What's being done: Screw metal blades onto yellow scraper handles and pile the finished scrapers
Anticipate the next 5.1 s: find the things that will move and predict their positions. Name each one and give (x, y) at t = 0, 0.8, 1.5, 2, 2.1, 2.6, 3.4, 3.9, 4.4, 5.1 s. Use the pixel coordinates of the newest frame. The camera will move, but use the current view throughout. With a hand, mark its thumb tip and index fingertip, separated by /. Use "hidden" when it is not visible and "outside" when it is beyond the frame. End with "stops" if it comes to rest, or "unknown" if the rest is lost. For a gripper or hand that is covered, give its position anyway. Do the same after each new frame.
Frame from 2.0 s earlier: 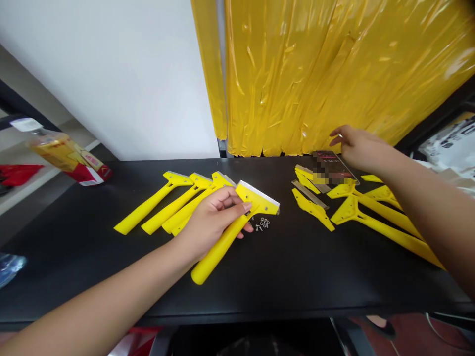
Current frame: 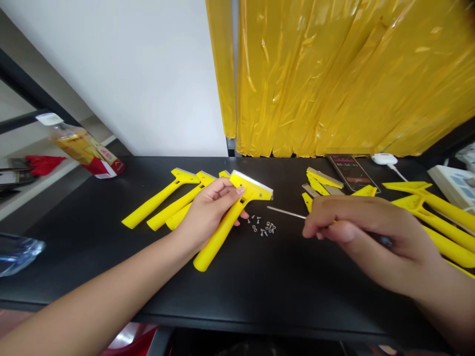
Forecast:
yellow scraper with blade: (227, 223) (227, 224) (226, 226) (227, 227) (227, 226) (227, 229) (238, 251) (237, 251) (240, 255) (238, 251)
small screwdriver: (327, 223) (290, 207) (288, 206) (285, 205) (288, 204) (304, 200) (308, 204) (305, 210) (302, 230) (300, 226)
small silver screw: hidden hidden hidden hidden hidden (273, 213) (262, 210) (261, 213) (266, 221) (262, 215)
left hand: (249, 190)/(241, 193) (250, 191)/(241, 195) (248, 189)/(240, 194) (248, 190)/(241, 195) (248, 190)/(242, 195) (246, 192)/(242, 198) (260, 215)/(259, 218) (263, 216)/(259, 220) (269, 222)/(267, 230) (266, 218)/(264, 223)
right hand: (316, 232)/(311, 244) (284, 215)/(284, 209) (282, 212)/(281, 208) (278, 213)/(280, 210) (280, 211)/(281, 208) (297, 204)/(298, 202) (300, 213)/(304, 206) (298, 217)/(300, 210) (297, 240)/(295, 236) (307, 234)/(295, 224)

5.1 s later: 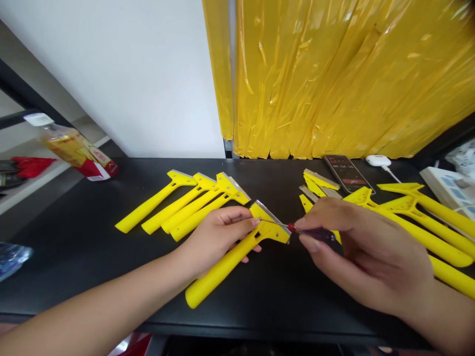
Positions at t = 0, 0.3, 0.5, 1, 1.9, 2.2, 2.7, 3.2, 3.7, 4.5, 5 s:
yellow scraper with blade: (236, 255) (235, 252) (234, 253) (232, 247) (233, 249) (234, 251) (232, 250) (230, 248) (229, 245) (229, 237) (229, 238)
small screwdriver: (298, 230) (292, 227) (300, 223) (294, 223) (298, 232) (296, 242) (293, 227) (289, 223) (286, 227) (288, 211) (291, 209)
small silver screw: (260, 220) (260, 217) (260, 219) (257, 213) (259, 217) (261, 218) (257, 219) (254, 213) (252, 211) (246, 196) (248, 192)
left hand: (264, 221)/(262, 226) (262, 218)/(258, 226) (263, 220)/(260, 227) (258, 214)/(254, 220) (260, 217)/(256, 227) (262, 219)/(257, 230) (263, 219)/(259, 227) (259, 216)/(254, 225) (257, 212)/(253, 221) (252, 204)/(248, 204) (250, 208)/(248, 198)
right hand: (305, 238)/(294, 229) (302, 246)/(293, 230) (305, 235)/(314, 233) (309, 239)/(296, 237) (299, 240)/(320, 245) (294, 267)/(283, 261) (308, 241)/(293, 241) (309, 236)/(295, 237) (301, 246)/(289, 239) (302, 219)/(290, 208) (291, 216)/(293, 213)

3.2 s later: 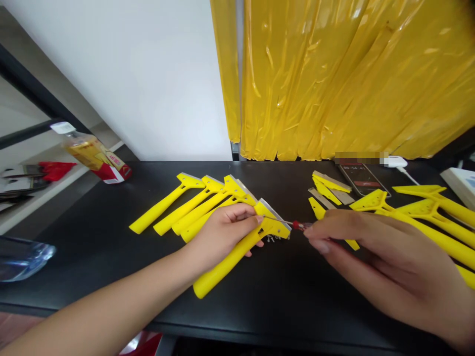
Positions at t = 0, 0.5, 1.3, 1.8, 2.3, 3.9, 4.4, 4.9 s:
yellow scraper with blade: (240, 250) (239, 248) (239, 240) (239, 241) (235, 230) (173, 202) (184, 191) (178, 193)
small screwdriver: (301, 226) (298, 231) (299, 214) (302, 213) (303, 215) hidden (393, 191) (395, 206)
yellow scraper handle: (466, 278) (466, 278) (466, 278) (466, 278) (466, 278) (466, 278) (466, 278) (459, 270)
small silver screw: (264, 217) (263, 214) (255, 198) (258, 195) (260, 193) hidden hidden hidden
left hand: (268, 219)/(264, 228) (266, 215)/(263, 224) (261, 207)/(258, 206) (259, 211)/(257, 200) (253, 207)/(258, 210) (216, 187)/(223, 164) (203, 182)/(198, 158) (203, 185)/(193, 162)
right hand: (323, 241)/(308, 241) (314, 251)/(301, 243) (314, 222)/(301, 211) (302, 219)/(304, 216) (303, 200)/(316, 236) unknown

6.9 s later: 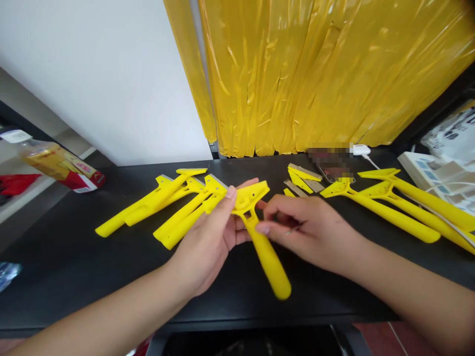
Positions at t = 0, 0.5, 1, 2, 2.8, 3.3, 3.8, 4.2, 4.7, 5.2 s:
small screwdriver: (284, 219) (313, 186) (306, 189) (309, 184) (287, 212) (284, 222) (314, 179) (298, 196) (296, 195) (293, 194)
yellow scraper handle: (260, 242) (222, 247) (217, 250) (216, 263) (217, 267) (218, 270) (215, 273) (214, 278) stops
metal blade: (297, 190) (297, 190) (293, 190) (292, 191) (254, 218) (256, 223) (258, 227) (258, 229) (260, 231) (260, 233)
yellow blade cover plate: (289, 195) (289, 195) (289, 195) (289, 195) (289, 195) (289, 195) (289, 195) (297, 212) stops
left hand: (234, 188)/(262, 188) (235, 205)/(245, 216) (241, 202)/(246, 218) (249, 210)/(249, 224) (259, 223)/(255, 237) (259, 223)/(254, 245) (259, 226)/(257, 247) (261, 226)/(255, 249) stops
right hand: (264, 222)/(276, 225) (300, 191)/(308, 194) (298, 193)/(308, 197) (296, 195)/(304, 196) (260, 233)/(279, 234) (257, 238)/(280, 240) (294, 187)/(305, 191) (286, 203)/(294, 201) (283, 201)/(291, 200) (281, 203)/(292, 202)

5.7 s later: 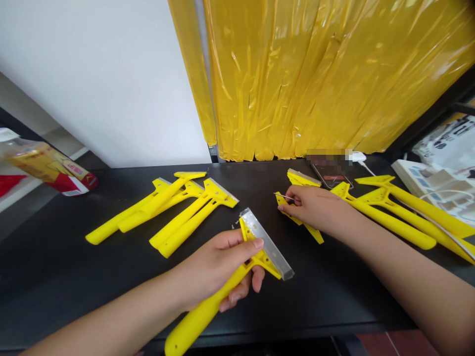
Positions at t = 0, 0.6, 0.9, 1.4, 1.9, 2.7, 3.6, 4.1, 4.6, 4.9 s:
small screwdriver: (293, 201) (291, 204) (295, 201) (289, 220) (283, 222) (283, 228) (283, 224) (285, 225) (284, 228) (293, 213)
yellow scraper handle: (219, 294) (219, 296) (219, 292) (219, 289) (219, 288) (220, 288) (219, 282) (219, 285) (218, 286) (212, 268)
metal blade: (267, 242) (268, 244) (266, 242) (262, 249) (263, 247) (264, 239) (259, 225) (260, 227) (259, 225) (246, 206)
yellow blade cover plate: (298, 218) (294, 216) (294, 214) (265, 234) (263, 238) (260, 237) (254, 234) (253, 237) (253, 234) (239, 214)
left hand: (266, 237)/(262, 259) (268, 239)/(262, 260) (265, 237)/(264, 259) (264, 238)/(267, 254) (259, 234)/(265, 247) (257, 224)/(263, 246) (257, 226)/(258, 240) (264, 235)/(256, 246) (262, 233)/(257, 242) (246, 218)/(244, 235)
right hand: (281, 205)/(291, 205) (279, 217)/(289, 212) (277, 208)/(292, 213) (256, 244)/(279, 241) (254, 242)/(279, 240) (254, 241)/(283, 244) (258, 240)/(278, 243) (261, 244)/(277, 244) (259, 244)/(277, 247) (266, 214)/(280, 228)

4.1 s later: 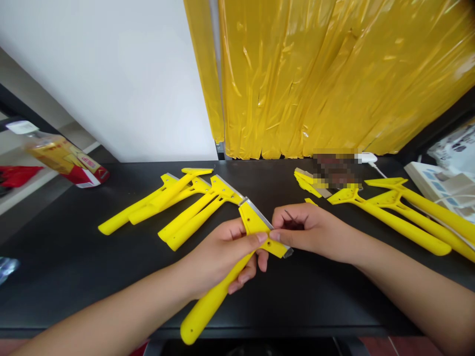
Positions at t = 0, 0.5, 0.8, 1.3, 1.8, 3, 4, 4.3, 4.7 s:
small screwdriver: (292, 222) (292, 226) (302, 211) (303, 228) hidden (288, 233) (303, 208) (304, 208) (301, 213)
yellow scraper handle: (226, 279) (226, 279) (221, 261) (229, 258) (257, 338) (220, 232) (232, 257) (230, 251) (229, 253)
metal blade: (267, 223) (266, 222) (254, 202) (300, 255) (328, 283) (237, 180) (257, 201) (251, 198) (253, 200)
yellow blade cover plate: (262, 232) (261, 231) (247, 209) (287, 254) (317, 292) (236, 188) (254, 212) (248, 208) (251, 212)
left hand: (271, 232)/(263, 243) (270, 230)/(264, 239) (255, 214)/(251, 231) (263, 255)/(276, 236) (314, 292)/(316, 300) (240, 191)/(249, 206) (257, 211)/(265, 242) (253, 208)/(261, 236) (256, 212)/(255, 241)
right hand: (269, 241)/(284, 241) (266, 241)/(283, 245) (274, 211)/(287, 226) (273, 227)/(291, 236) (285, 269)/(296, 275) (284, 229)/(265, 231) (277, 216)/(275, 221) (283, 211)/(282, 220) (284, 216)/(269, 216)

